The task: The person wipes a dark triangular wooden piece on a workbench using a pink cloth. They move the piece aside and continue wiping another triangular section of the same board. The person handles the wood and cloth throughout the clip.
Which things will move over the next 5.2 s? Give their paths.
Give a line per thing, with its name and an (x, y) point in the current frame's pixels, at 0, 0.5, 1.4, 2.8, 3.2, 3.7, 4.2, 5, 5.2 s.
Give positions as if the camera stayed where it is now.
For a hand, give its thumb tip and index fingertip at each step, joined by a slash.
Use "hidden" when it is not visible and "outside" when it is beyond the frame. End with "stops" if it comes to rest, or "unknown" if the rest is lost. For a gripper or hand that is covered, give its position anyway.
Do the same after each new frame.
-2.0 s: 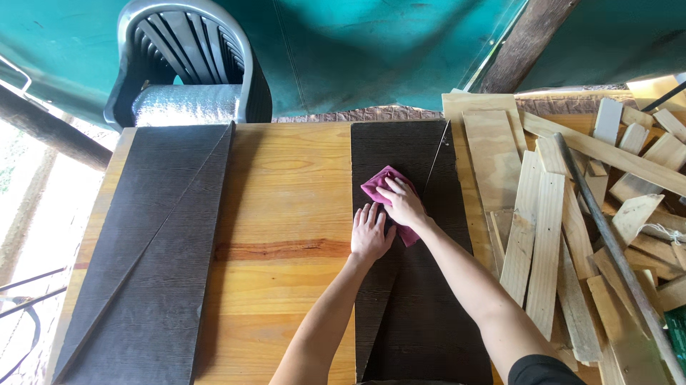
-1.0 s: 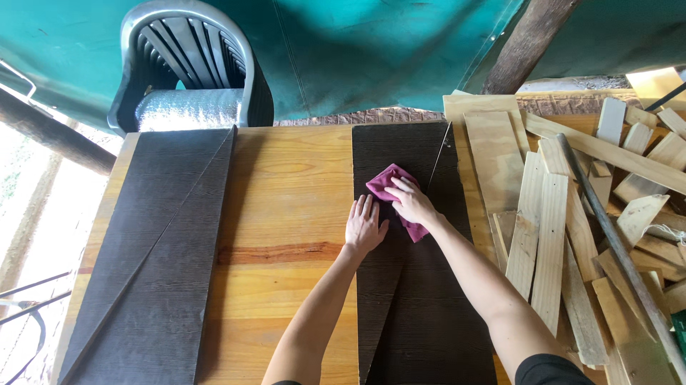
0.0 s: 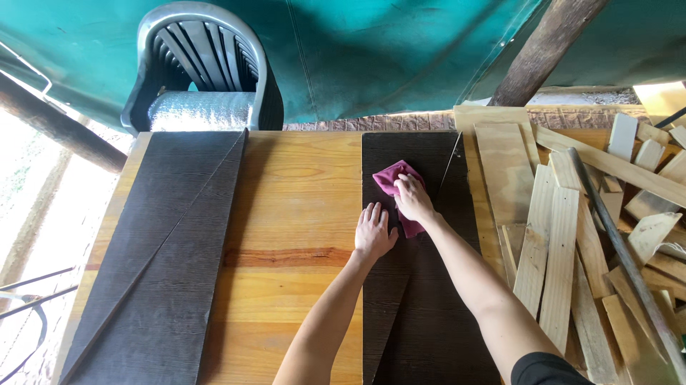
pink cloth: (402, 192) (403, 206) (414, 197) (419, 192) (413, 189) (415, 183) (409, 189) (412, 187) (405, 179)
left hand: (396, 230)/(387, 210) (398, 230)/(387, 206) (404, 224)/(388, 203) (407, 218)/(395, 196) (403, 213)/(394, 193) (402, 206)/(387, 184) (399, 209)/(387, 185) (410, 217)/(391, 194) (408, 216)/(393, 195)
right hand: (395, 195)/(394, 185) (397, 210)/(395, 196) (405, 197)/(407, 186) (407, 188)/(410, 178) (400, 187)/(403, 177) (404, 179)/(405, 168) (398, 186)/(398, 177) (399, 187)/(397, 175) (394, 180)/(392, 168)

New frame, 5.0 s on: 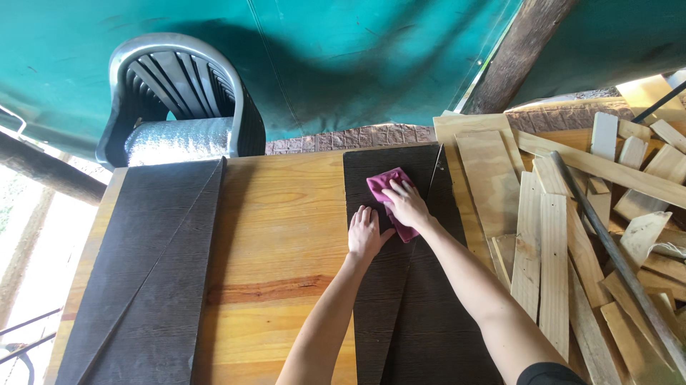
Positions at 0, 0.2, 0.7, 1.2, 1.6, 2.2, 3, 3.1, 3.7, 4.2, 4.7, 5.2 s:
pink cloth: (396, 200) (388, 193) (391, 197) (379, 196) (395, 195) (374, 206) (363, 202) (366, 206) (379, 196) (405, 203) (394, 180) (391, 187)
left hand: (396, 231)/(375, 208) (395, 230)/(378, 209) (396, 229)/(378, 211) (398, 233)/(380, 215) (393, 239)/(380, 222) (382, 237)/(373, 227) (378, 235)/(370, 227) (379, 235)/(370, 228) (373, 229)/(369, 221) (381, 213)/(367, 196) stops
right hand: (383, 201)/(380, 189) (377, 194)/(375, 182) (382, 200)/(377, 189) (370, 201)/(363, 190) (383, 199)/(377, 188) (368, 212)/(359, 201) (357, 210)/(349, 200) (360, 214)/(351, 203) (368, 199)/(364, 187) (391, 200)/(393, 187) (379, 178)/(380, 166) (379, 189)/(377, 176)

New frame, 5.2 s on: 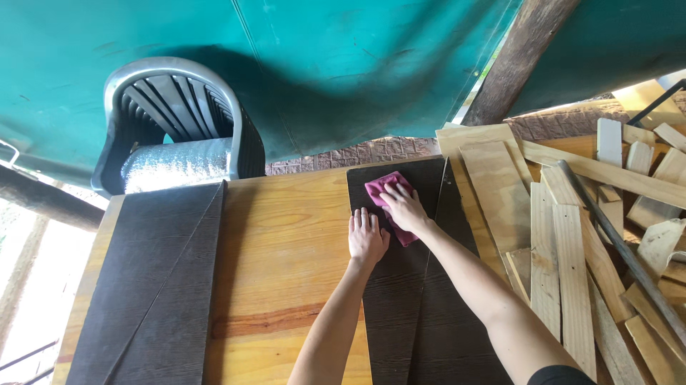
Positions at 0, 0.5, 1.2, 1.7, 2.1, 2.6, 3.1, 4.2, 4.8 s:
pink cloth: (393, 204) (370, 190) (394, 195) (410, 207) (402, 198) (416, 198) (413, 206) (423, 181) (426, 185)
left hand: (385, 231)/(373, 214) (384, 230)/(374, 215) (384, 232)/(373, 213) (394, 234)/(386, 213) (393, 231)/(386, 211) (393, 231)/(386, 212) (403, 236)/(389, 213) (403, 224)/(388, 211) (413, 230)/(389, 213)
right hand: (382, 207)/(379, 194) (361, 196)/(355, 182) (386, 198)/(382, 185) (397, 209)/(398, 194) (390, 199)/(390, 187) (403, 197)/(408, 187) (400, 206)/(402, 195) (413, 181)/(414, 167) (415, 185)/(419, 169)

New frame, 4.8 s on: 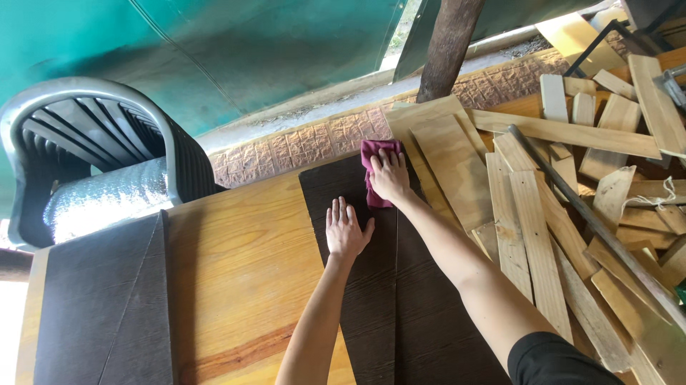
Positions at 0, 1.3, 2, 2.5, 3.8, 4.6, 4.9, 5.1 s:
pink cloth: (382, 170) (373, 174) (353, 175) (350, 172) (334, 177) (336, 178) (321, 176) (319, 188)
left hand: (375, 220)/(349, 206) (375, 219)/(348, 205) (368, 216)/(346, 202) (359, 213)/(341, 203) (335, 209)/(335, 208) (319, 205)/(325, 209) (315, 205)/(322, 208) (321, 207)/(324, 211)
right hand: (371, 172)/(372, 155) (361, 178)/(361, 160) (344, 180)/(338, 165) (341, 176)/(334, 161) (327, 181)/(317, 169) (329, 185)/(321, 174) (311, 184)/(304, 169) (313, 199)/(302, 184)

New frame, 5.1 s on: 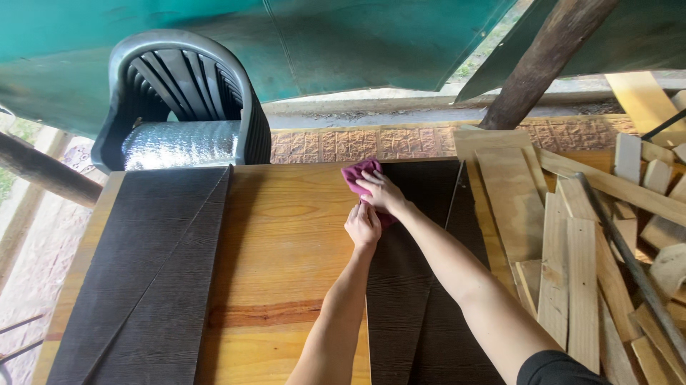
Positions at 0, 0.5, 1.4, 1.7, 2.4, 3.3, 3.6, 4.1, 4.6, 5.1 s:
pink cloth: (369, 188) (383, 230) (446, 326) (469, 342) (500, 384) outside outside outside outside outside
left hand: (370, 206)/(372, 211) (371, 234)/(375, 236) (419, 329)/(402, 297) (432, 353)/(413, 317) outside/(423, 346) outside/(486, 365) outside/(542, 379) outside/(582, 384) outside/(585, 383) outside/(568, 381)
right hand: (361, 197)/(354, 180) (377, 233)/(368, 220) (439, 312)/(428, 294) (461, 329)/(450, 310) (489, 364)/(479, 339) outside outside outside outside outside

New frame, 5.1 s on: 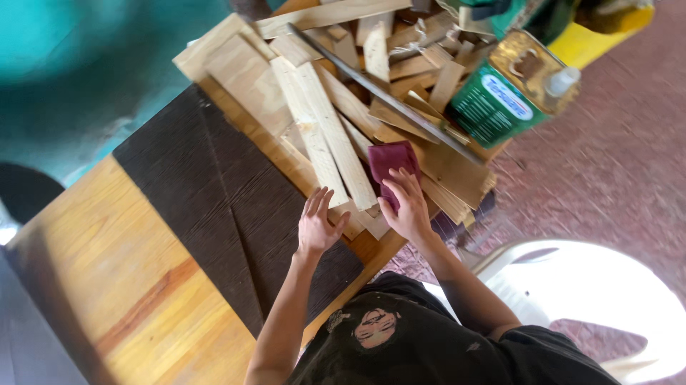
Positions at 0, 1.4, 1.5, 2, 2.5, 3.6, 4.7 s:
pink cloth: (394, 171) (373, 206) (373, 206) (373, 206) (373, 206) hidden hidden
left hand: (349, 213)/(333, 191) (227, 338)/(206, 330) (226, 342)/(204, 333) (221, 334)/(198, 328) (207, 345)/(182, 342) outside outside
right hand: (379, 198)/(382, 182) (246, 317)/(239, 300) (244, 320)/(238, 303) (245, 307)/(237, 291) (233, 318)/(224, 302) outside outside

